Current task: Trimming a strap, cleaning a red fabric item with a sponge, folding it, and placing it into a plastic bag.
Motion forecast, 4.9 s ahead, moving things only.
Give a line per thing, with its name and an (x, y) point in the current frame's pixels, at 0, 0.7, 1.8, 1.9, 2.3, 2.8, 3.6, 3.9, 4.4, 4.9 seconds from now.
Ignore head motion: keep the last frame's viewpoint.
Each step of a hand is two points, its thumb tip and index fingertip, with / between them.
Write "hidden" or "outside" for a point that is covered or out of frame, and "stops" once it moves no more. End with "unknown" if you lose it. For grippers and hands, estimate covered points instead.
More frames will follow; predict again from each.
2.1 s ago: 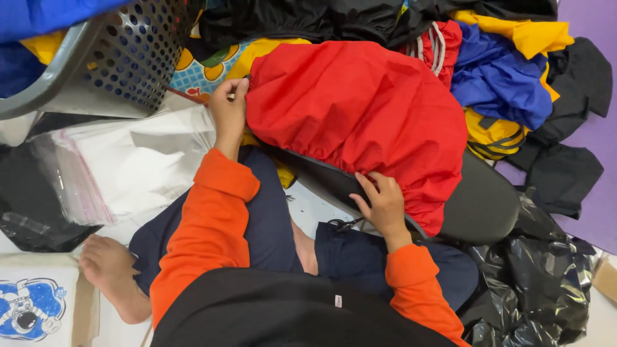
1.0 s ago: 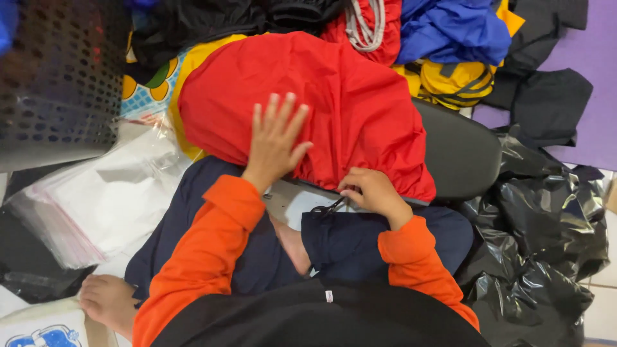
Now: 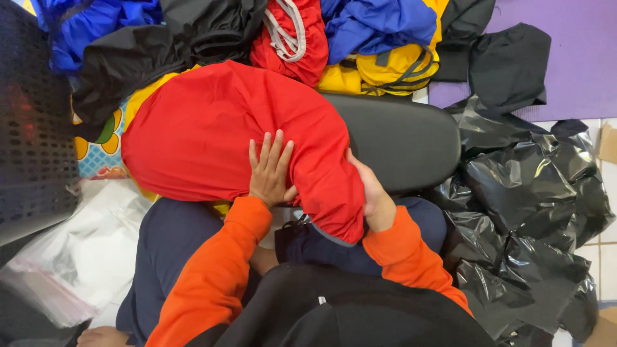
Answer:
red fabric seat cover: (246, 137) (271, 137) (292, 138) (289, 139) (282, 141) (284, 134) (283, 135) (285, 136) (282, 132) (274, 132)
yellow sponge: hidden (349, 203) (349, 203) (349, 203) (349, 203) (349, 203) (349, 203) (349, 203) (349, 203) (360, 193)
left hand: (305, 184)/(293, 142) (309, 182)/(297, 143) (317, 189)/(309, 152) (316, 201)/(312, 161) (299, 199)/(314, 185) (313, 193)/(307, 164) (320, 170)/(308, 133) (318, 173)/(305, 136) (317, 173)/(299, 142) (327, 161)/(319, 128)
right hand: (354, 149)/(326, 154) (417, 153)/(417, 145) (446, 158)/(444, 150) (445, 162)/(444, 149) (396, 182)/(402, 181) (352, 193)/(354, 197) (331, 209)/(338, 210) (291, 228)/(291, 226) (345, 199)/(345, 200) (351, 196)/(346, 200)

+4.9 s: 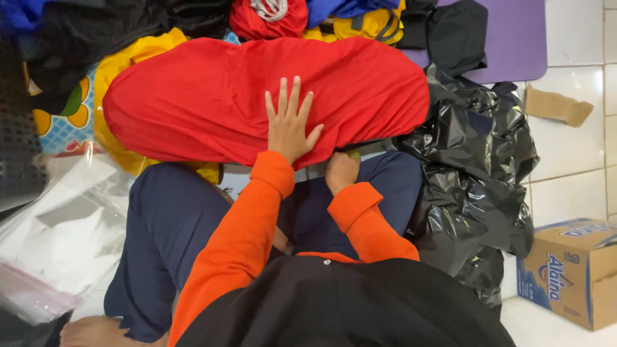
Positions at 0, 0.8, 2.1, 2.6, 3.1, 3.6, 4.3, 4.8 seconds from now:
red fabric seat cover: (267, 99) (272, 98) (288, 96) (280, 95) (274, 96) (271, 97) (286, 95) (280, 89)
yellow sponge: (353, 154) (331, 96) (338, 112) (355, 60) (423, 42) (475, 61) (448, 61) (424, 49)
left hand: (320, 126)/(312, 94) (322, 147)/(302, 96) (326, 144)/(308, 99) (324, 139)/(302, 100) (315, 131)/(305, 104) (302, 126)/(299, 109) (302, 121)/(297, 95) (298, 115)/(294, 90)
right hand: (339, 165)/(334, 168) (324, 111)/(331, 89) (315, 137)/(323, 123) (336, 84)/(362, 57) (423, 53)/(448, 48) (458, 73)/(472, 62) (436, 78)/(442, 70) (414, 59)/(421, 56)

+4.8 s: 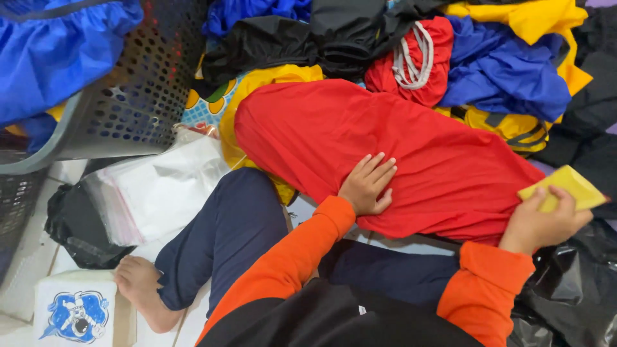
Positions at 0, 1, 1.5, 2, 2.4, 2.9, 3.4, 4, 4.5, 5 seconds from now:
red fabric seat cover: (386, 159) (404, 160) (416, 164) (419, 165) (420, 166) (416, 165) (405, 166) (400, 167) (398, 168) (388, 166)
yellow sponge: (563, 192) (400, 109) (388, 88) (357, 79) (291, 103) (345, 123) (378, 167) (388, 167) (392, 171) (502, 157)
left hand: (390, 189)/(398, 166) (357, 200)/(312, 141) (343, 191)/(298, 130) (334, 166)/(275, 120) (339, 167)/(275, 121) (333, 166)/(275, 118) (368, 190)/(357, 156) (373, 198)/(358, 155) stops
right hand: (540, 190)/(551, 191) (392, 122)/(397, 117) (376, 104)/(382, 101) (346, 97)/(352, 92) (292, 118)/(295, 111) (344, 140)/(345, 132) (375, 183)/(374, 174) (387, 183)/(388, 176) (388, 186)/(391, 178) (483, 167)/(494, 164)

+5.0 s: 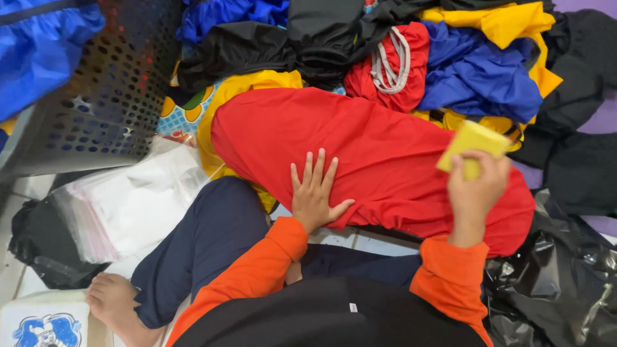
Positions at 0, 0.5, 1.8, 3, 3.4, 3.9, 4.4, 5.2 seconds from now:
yellow sponge: (473, 150) (497, 157) (544, 203) (582, 236) (451, 174) (399, 170) (397, 177) (503, 171)
left hand: (354, 200)/(334, 159) (351, 204)/(335, 163) (399, 239)/(396, 192) (405, 208)/(405, 196) (403, 211)/(402, 207) (400, 215)/(401, 207) (403, 210)/(402, 204) (404, 205)/(398, 204)
right hand: (456, 161)/(466, 157) (478, 162)/(486, 161) (523, 203)/(534, 206) (558, 232)/(572, 232) (443, 191)/(448, 179) (399, 186)/(398, 168) (396, 194)/(393, 178) (485, 174)/(501, 164)

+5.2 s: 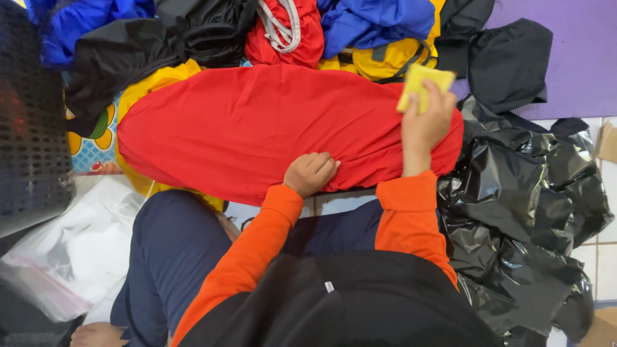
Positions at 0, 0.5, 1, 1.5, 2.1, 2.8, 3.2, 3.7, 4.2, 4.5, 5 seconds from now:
red fabric seat cover: (289, 132) (285, 129) (282, 131) (291, 132) (282, 132) (280, 129) (265, 126) (261, 128) (257, 130) (259, 131) (272, 125)
yellow sponge: (425, 89) (376, 91) (299, 144) (330, 114) (353, 99) (372, 115) (451, 139) (318, 149) (327, 155) (456, 116) (409, 92)
left hand: (337, 160)/(331, 160) (330, 168)/(326, 158) (253, 138)/(226, 109) (244, 138)/(217, 111) (241, 138)/(212, 110) (241, 137)/(213, 110) (245, 136)/(219, 112) (312, 199)/(316, 176) (318, 187)/(323, 179) (322, 189)/(323, 187) (331, 184)/(330, 184)
right hand: (410, 97)/(422, 82) (369, 103)/(379, 82) (301, 155)/(295, 139) (321, 123)/(329, 102) (344, 107)/(350, 88) (363, 123)/(369, 105) (441, 145)/(455, 131) (321, 157)/(321, 143) (325, 166)/(326, 151) (449, 122)/(463, 109) (406, 100)/(410, 82)

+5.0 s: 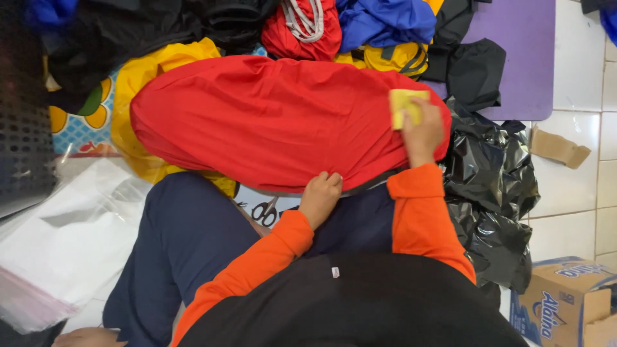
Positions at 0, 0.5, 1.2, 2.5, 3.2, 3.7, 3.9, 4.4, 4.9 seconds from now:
red fabric seat cover: (287, 121) (299, 117) (284, 120) (282, 109) (285, 116) (289, 109) (284, 116) (287, 114) (283, 120)
yellow sponge: (409, 108) (325, 116) (315, 49) (234, 109) (358, 104) (353, 140) (427, 128) (312, 197) (293, 204)
left hand: (339, 182)/(339, 182) (296, 155)/(249, 107) (259, 152)/(193, 101) (236, 130)/(155, 92) (140, 115)/(136, 118) (134, 128)/(151, 118) (139, 131)/(157, 119) (130, 118)/(147, 113) (123, 113)/(117, 127)
right hand: (405, 115)/(412, 100) (328, 126)/(326, 111) (310, 55)/(313, 36) (237, 118)/(231, 102) (358, 112)/(362, 100) (354, 143)/(356, 135) (423, 128)/(431, 123) (321, 202)/(318, 198) (267, 167)/(267, 136)

